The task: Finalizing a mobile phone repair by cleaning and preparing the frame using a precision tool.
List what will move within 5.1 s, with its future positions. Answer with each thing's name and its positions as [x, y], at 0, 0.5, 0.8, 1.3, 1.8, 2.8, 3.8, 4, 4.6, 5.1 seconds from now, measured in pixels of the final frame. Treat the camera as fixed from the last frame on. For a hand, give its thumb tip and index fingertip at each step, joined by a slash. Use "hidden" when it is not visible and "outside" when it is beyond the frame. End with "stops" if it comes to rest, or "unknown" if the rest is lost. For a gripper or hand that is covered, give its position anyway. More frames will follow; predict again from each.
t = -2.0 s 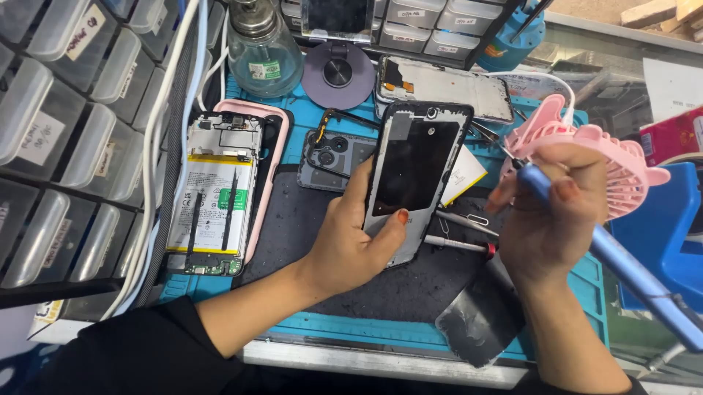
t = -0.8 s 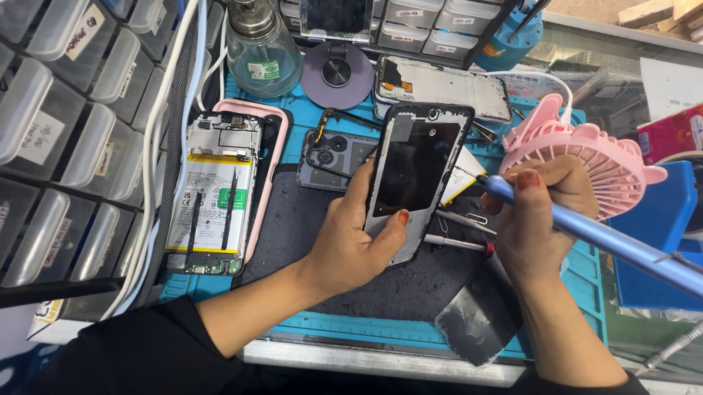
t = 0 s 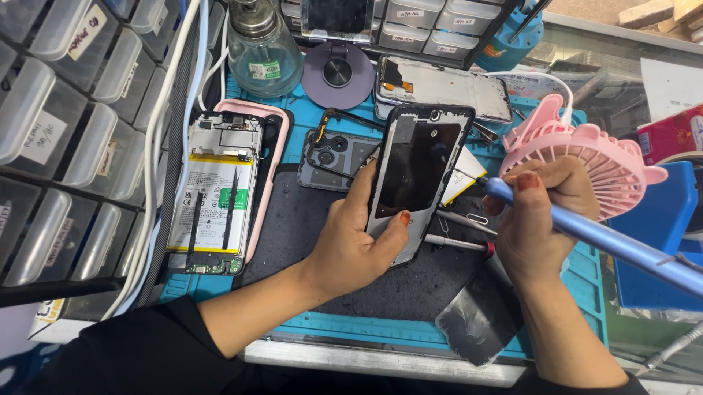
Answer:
black and silver phone frame: [414, 183] [416, 184] [416, 184] [415, 183] [415, 182] [414, 183] [405, 180] [385, 179] [356, 148] [364, 153]
blue pen-shaped precision tool: [599, 237] [600, 242] [598, 242] [601, 244] [600, 243] [599, 245] [585, 232] [579, 223] [547, 194] [533, 170]
left hand: [405, 216]/[402, 159] [407, 219]/[401, 164] [405, 220]/[402, 162] [405, 219]/[401, 160] [405, 217]/[401, 161] [403, 216]/[399, 160] [397, 210]/[389, 156] [384, 195]/[372, 143] [362, 159]/[360, 141] [367, 175]/[371, 150]
right hand: [527, 177]/[529, 193] [536, 188]/[540, 202] [529, 184]/[536, 198] [537, 181]/[540, 199] [525, 185]/[530, 201] [525, 185]/[532, 200] [495, 186]/[501, 206] [475, 182]/[476, 205] [469, 165]/[474, 145] [449, 165]/[442, 166]

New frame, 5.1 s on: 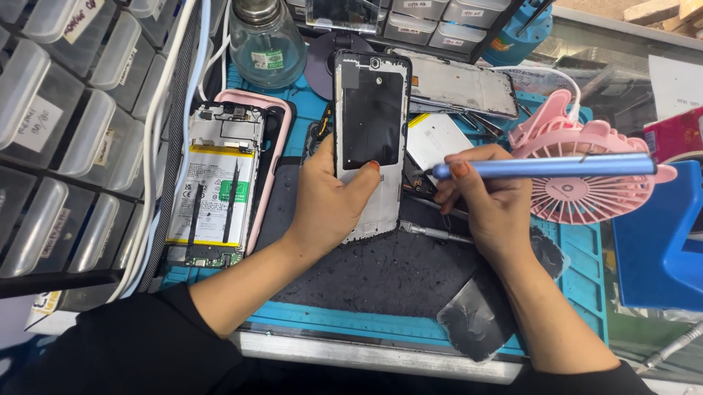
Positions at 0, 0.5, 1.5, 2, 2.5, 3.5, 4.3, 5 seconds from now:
black and silver phone frame: [369, 147] [375, 152] [393, 155] [393, 155] [373, 152] [356, 158] [363, 159] [340, 140]
blue pen-shaped precision tool: [540, 168] [546, 180] [561, 200] [560, 225] [486, 277] [441, 278] [451, 280] [475, 299]
left hand: [372, 170]/[375, 145] [374, 180]/[381, 158] [387, 183]/[398, 172] [388, 183]/[400, 181] [375, 174]/[385, 164] [360, 170]/[365, 148] [372, 172]/[374, 152] [351, 147]/[348, 124]
right hand: [455, 161]/[448, 162] [450, 170]/[448, 170] [449, 182]/[450, 185] [441, 189]/[444, 187] [412, 212]/[423, 210] [401, 206]/[406, 213] [410, 206]/[419, 209] [415, 227]/[426, 227]

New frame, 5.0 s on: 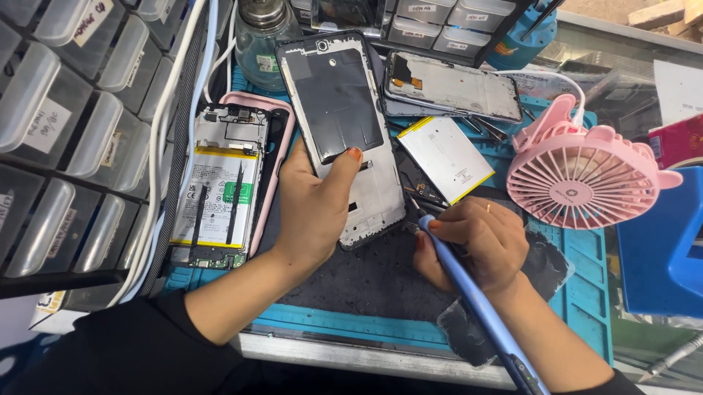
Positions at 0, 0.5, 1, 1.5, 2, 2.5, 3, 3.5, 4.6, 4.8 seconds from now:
black and silver phone frame: [345, 143] [360, 144] [382, 148] [373, 151] stops
blue pen-shaped precision tool: [479, 303] [524, 289] [543, 212] [543, 206] stops
left hand: [356, 150]/[354, 127] [365, 159]/[365, 143] [375, 174]/[378, 163] [373, 173]/[374, 164] stops
right hand: [419, 230]/[430, 231] [438, 230]/[447, 222] [458, 174]/[456, 195] [460, 170]/[455, 192] [458, 172]/[454, 191] [461, 170]/[456, 190] [454, 174]/[452, 195] stops

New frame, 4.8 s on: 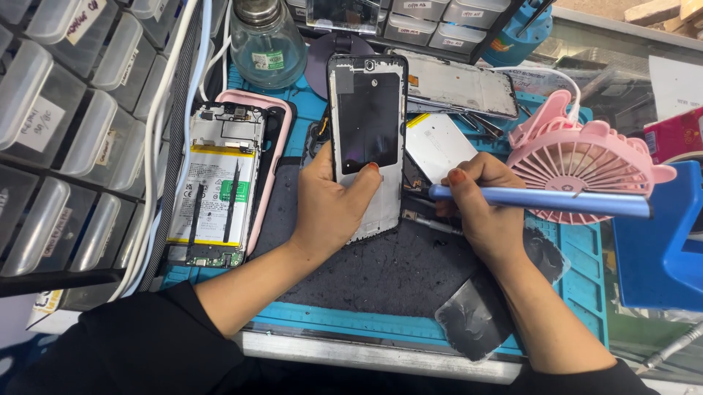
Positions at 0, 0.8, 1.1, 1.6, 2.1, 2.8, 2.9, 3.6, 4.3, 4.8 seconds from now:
black and silver phone frame: [367, 149] [366, 149] [367, 149] [366, 149] [367, 149] [367, 150] [366, 150] [366, 150] [365, 151] [352, 136]
blue pen-shaped precision tool: [535, 199] [540, 202] [535, 200] [536, 198] [536, 204] [536, 200] [536, 201] [536, 199] [536, 198] [501, 236]
left hand: [371, 164]/[373, 161] [373, 168]/[374, 162] [371, 166]/[372, 160] [373, 167]/[373, 160] [373, 168]/[373, 165] [372, 165]/[372, 162] [372, 164]/[374, 162] [371, 163]/[373, 160] [371, 164]/[372, 161] [363, 156]/[360, 133]
right hand: [450, 170]/[447, 189] [454, 169]/[451, 190] [449, 173]/[448, 192] [448, 173]/[449, 193] [451, 172]/[450, 191] [448, 174]/[450, 193] [448, 173]/[448, 191] [449, 173]/[450, 195] [445, 176]/[448, 200] [417, 205]/[427, 174]

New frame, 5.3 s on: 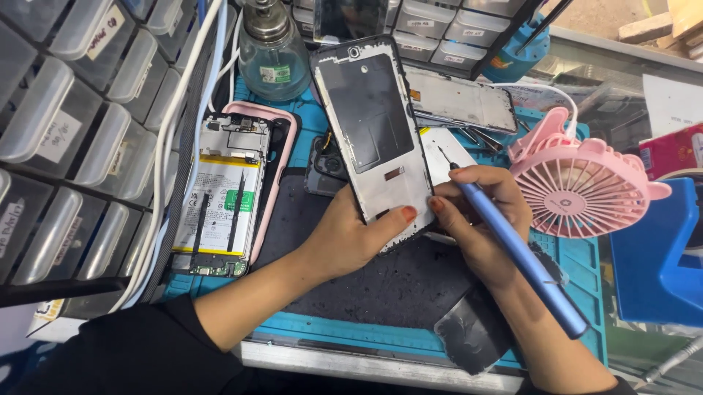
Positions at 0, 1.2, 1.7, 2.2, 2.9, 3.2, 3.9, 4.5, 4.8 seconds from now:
black and silver phone frame: [375, 145] [374, 130] [406, 149] [420, 158] [425, 164] [387, 137] [375, 119] stops
blue pen-shaped precision tool: [513, 246] [515, 243] [504, 248] [502, 252] [493, 261] [516, 257] [598, 224] [566, 215] [556, 192]
left hand: [411, 211]/[420, 183] [395, 207]/[406, 186] [407, 217]/[418, 198] [408, 219]/[420, 203] [411, 225]/[421, 217] [398, 212]/[405, 210] [395, 196]/[408, 179] [387, 193]/[400, 178] [382, 193]/[396, 187]
right hand: [438, 200]/[458, 176] [466, 181]/[477, 162] [437, 196]/[461, 173] [439, 199]/[457, 176] [448, 205]/[464, 179] [473, 195]/[495, 166] [533, 194]/[491, 204] [496, 181]/[485, 196] [486, 162]/[478, 183]

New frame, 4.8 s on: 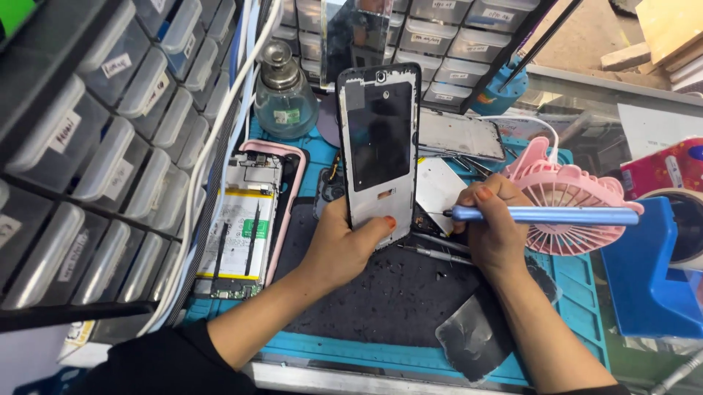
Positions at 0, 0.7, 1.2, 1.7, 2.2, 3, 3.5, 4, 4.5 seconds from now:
black and silver phone frame: [380, 157] [384, 159] [392, 159] [391, 159] [382, 151] [374, 142] [392, 151] stops
blue pen-shaped precision tool: [543, 215] [547, 236] [535, 234] [534, 233] [531, 234] [526, 252] [530, 258] [530, 265] [528, 268]
left hand: [386, 220]/[398, 214] [385, 225]/[390, 231] [387, 228]/[389, 235] [387, 226]/[390, 233] [382, 221]/[386, 226] [376, 215]/[378, 224] [381, 220]/[381, 230] stops
right hand: [478, 190]/[473, 208] [476, 210]/[477, 226] [467, 206]/[468, 220] [463, 210]/[464, 223] [460, 210]/[462, 221] [445, 219]/[452, 227] [450, 220]/[456, 223] [446, 225]/[455, 230] [448, 227]/[454, 230]

